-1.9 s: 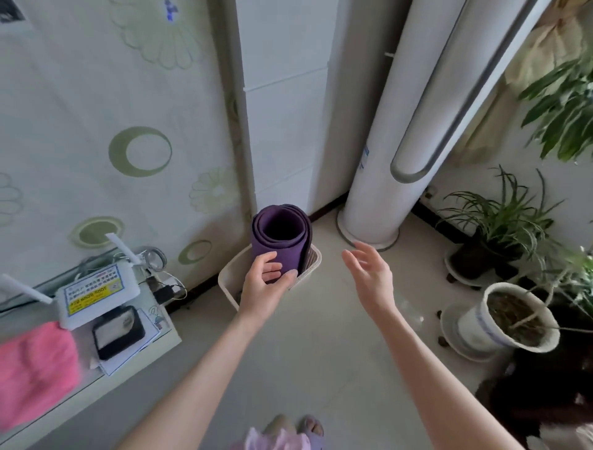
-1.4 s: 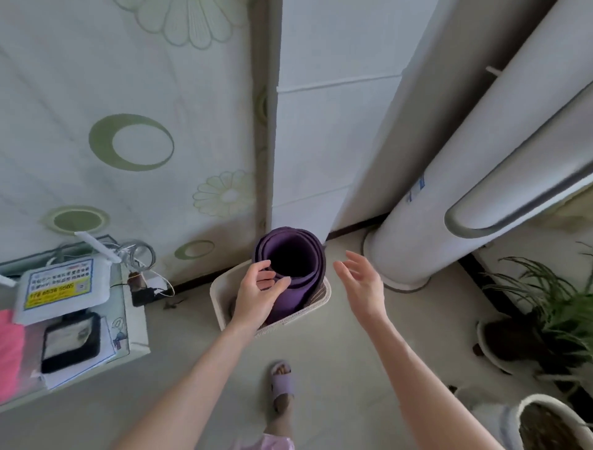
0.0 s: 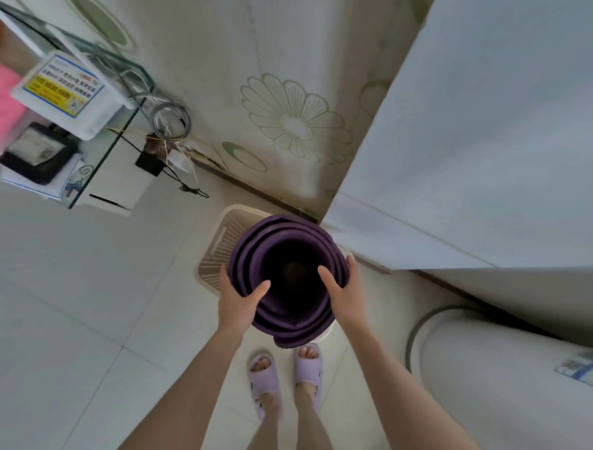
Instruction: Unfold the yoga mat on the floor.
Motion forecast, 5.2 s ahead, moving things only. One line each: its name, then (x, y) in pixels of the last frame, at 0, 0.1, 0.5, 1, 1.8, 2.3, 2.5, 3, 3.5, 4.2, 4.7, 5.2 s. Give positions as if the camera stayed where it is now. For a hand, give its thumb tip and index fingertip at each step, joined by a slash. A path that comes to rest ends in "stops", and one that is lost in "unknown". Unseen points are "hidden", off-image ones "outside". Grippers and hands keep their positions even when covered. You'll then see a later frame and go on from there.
purple yoga mat: (289, 278) (289, 278) (293, 279) (293, 273) (96, 304) outside outside outside outside outside outside outside
left hand: (270, 280)/(230, 262) (268, 277)/(233, 260) (253, 274)/(245, 266) (222, 289)/(216, 274) unknown
right hand: (317, 264)/(338, 250) (318, 261)/(334, 249) (333, 263)/(332, 254) (361, 273)/(357, 264) unknown

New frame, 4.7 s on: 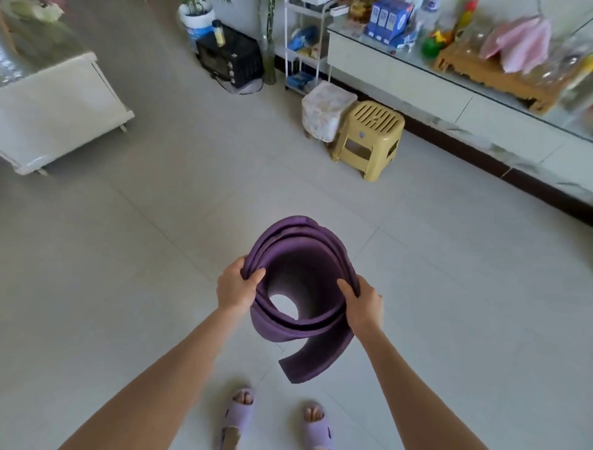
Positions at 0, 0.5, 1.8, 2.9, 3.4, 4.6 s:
purple yoga mat: (301, 295) (303, 268) (307, 342) (317, 361) (307, 358) (359, 399)
left hand: (262, 268)/(256, 263) (282, 241)/(284, 232) (321, 270)/(307, 284) (328, 342)/(317, 338) (324, 378)/(307, 362) (336, 413)/(339, 405)
right hand: (342, 278)/(342, 278) (333, 270)/(333, 273) (340, 343)/(341, 333) (356, 377)/(349, 378) (329, 379)/(337, 389) (358, 411)/(355, 402)

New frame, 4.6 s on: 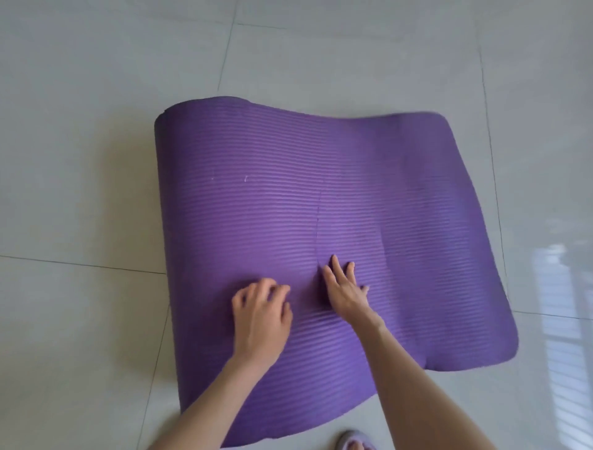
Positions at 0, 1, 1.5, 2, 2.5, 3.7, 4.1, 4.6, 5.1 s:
purple yoga mat: (320, 255) (325, 256) (303, 277) (296, 280) (278, 275) (201, 269) (193, 260) (145, 268) (121, 266)
left hand: (290, 302)/(290, 287) (215, 249)/(214, 268) (219, 293)/(188, 280) (178, 293)/(170, 284) (142, 258)/(170, 274) (73, 276)/(67, 263) (21, 257)/(37, 279) outside outside
right hand: (330, 274)/(320, 266) (267, 247)/(306, 231) (245, 251)/(256, 257) (194, 260)/(240, 229) (195, 262)/(252, 234) (108, 257)/(146, 221) (111, 261)/(158, 230) (57, 287)/(106, 256) outside/(38, 227)

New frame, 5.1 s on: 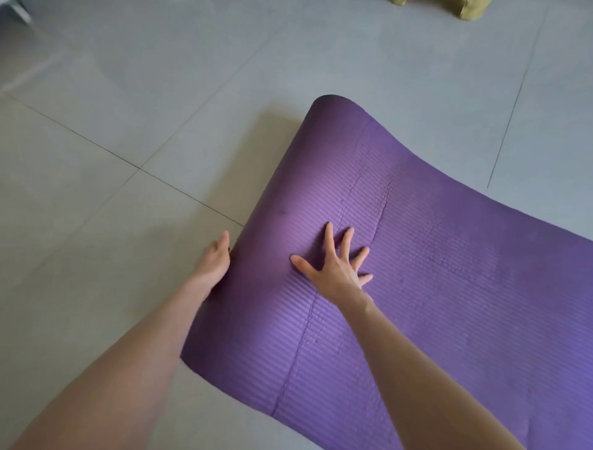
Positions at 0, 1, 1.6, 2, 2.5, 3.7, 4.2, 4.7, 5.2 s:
purple yoga mat: (412, 302) (356, 270) (346, 262) (319, 253) (258, 243) (353, 288) (428, 339) (533, 394) (536, 397)
left hand: (227, 230)/(226, 248) (232, 218)/(198, 189) (237, 241)/(214, 224) (215, 240)/(190, 223) (195, 240)/(157, 210) (338, 282)/(314, 236) (390, 321)/(369, 264) (501, 432)/(495, 346) (504, 434)/(502, 348)
right hand: (292, 252)/(330, 220) (252, 242)/(290, 213) (258, 258)/(281, 222) (241, 237)/(259, 203) (203, 195)/(220, 164) (373, 284)/(403, 251) (427, 324)/(461, 288) outside outside

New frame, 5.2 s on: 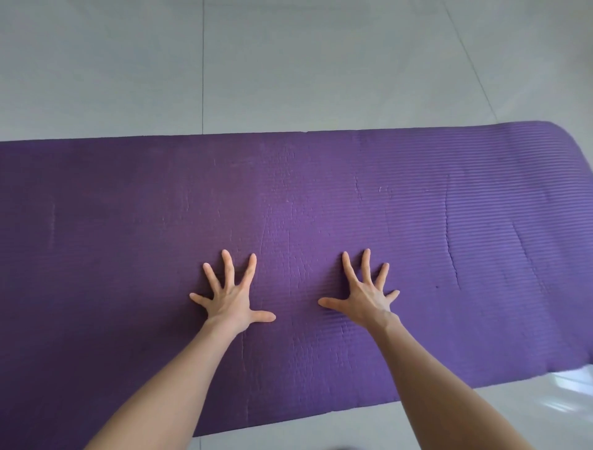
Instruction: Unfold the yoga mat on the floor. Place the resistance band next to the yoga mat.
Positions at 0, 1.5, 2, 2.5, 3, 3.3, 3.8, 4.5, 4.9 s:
purple yoga mat: (287, 274) (279, 221) stops

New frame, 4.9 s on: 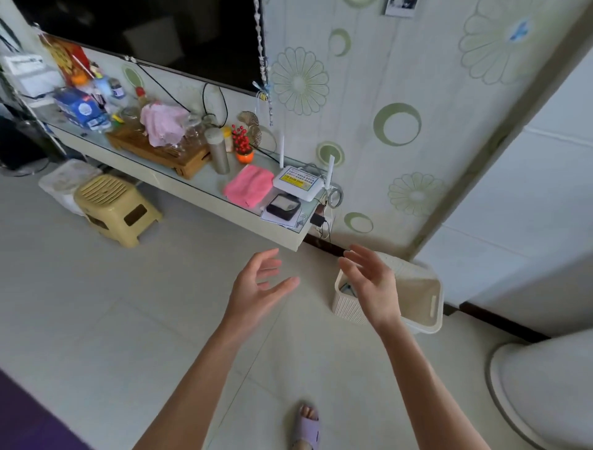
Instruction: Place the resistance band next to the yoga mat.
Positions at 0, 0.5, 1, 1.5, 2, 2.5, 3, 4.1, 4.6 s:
blue resistance band with handles: (347, 289) (347, 289) (347, 289) (347, 289) (347, 289) (347, 289) (347, 289) (370, 277) (396, 247)
left hand: (300, 281)/(284, 251) (328, 203)/(319, 189) (356, 193)/(350, 188) (368, 241)/(361, 240) (366, 266)/(360, 266) (359, 275)/(351, 278) (355, 284)/(346, 282) (363, 275)/(364, 275) (392, 243)/(392, 243)
right hand: (340, 260)/(347, 244) (356, 203)/(362, 196) (373, 204)/(380, 203) (376, 248)/(380, 248) (377, 275)/(380, 277) (373, 282)/(375, 285) (358, 292)/(364, 290) (373, 281)/(373, 279) (401, 251)/(400, 250)

